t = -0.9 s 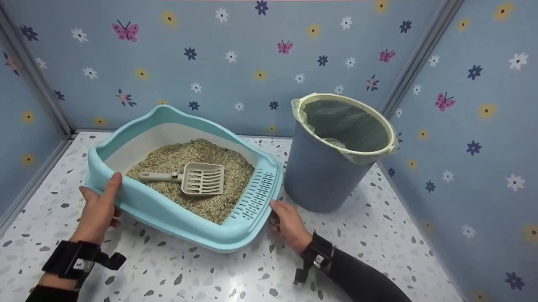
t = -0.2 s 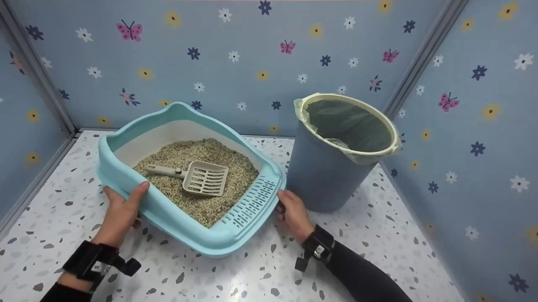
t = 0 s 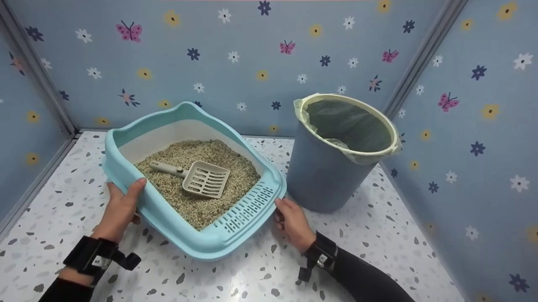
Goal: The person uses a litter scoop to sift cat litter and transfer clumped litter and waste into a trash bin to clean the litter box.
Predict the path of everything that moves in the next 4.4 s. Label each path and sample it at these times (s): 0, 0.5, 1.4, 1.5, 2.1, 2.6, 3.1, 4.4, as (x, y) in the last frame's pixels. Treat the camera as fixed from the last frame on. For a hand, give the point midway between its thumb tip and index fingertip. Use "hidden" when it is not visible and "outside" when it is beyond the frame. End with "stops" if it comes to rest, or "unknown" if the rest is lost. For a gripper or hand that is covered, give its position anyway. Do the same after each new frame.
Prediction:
light blue litter box: (192, 182) (192, 182) (198, 185) (198, 184) (201, 186) (203, 186) (204, 184) (211, 184)
left hand: (120, 174) (136, 186) (138, 183) (140, 182) (135, 170) (131, 181) (142, 171) (149, 171)
right hand: (267, 194) (276, 179) (268, 183) (268, 183) (263, 199) (259, 182) (262, 194) (268, 193)

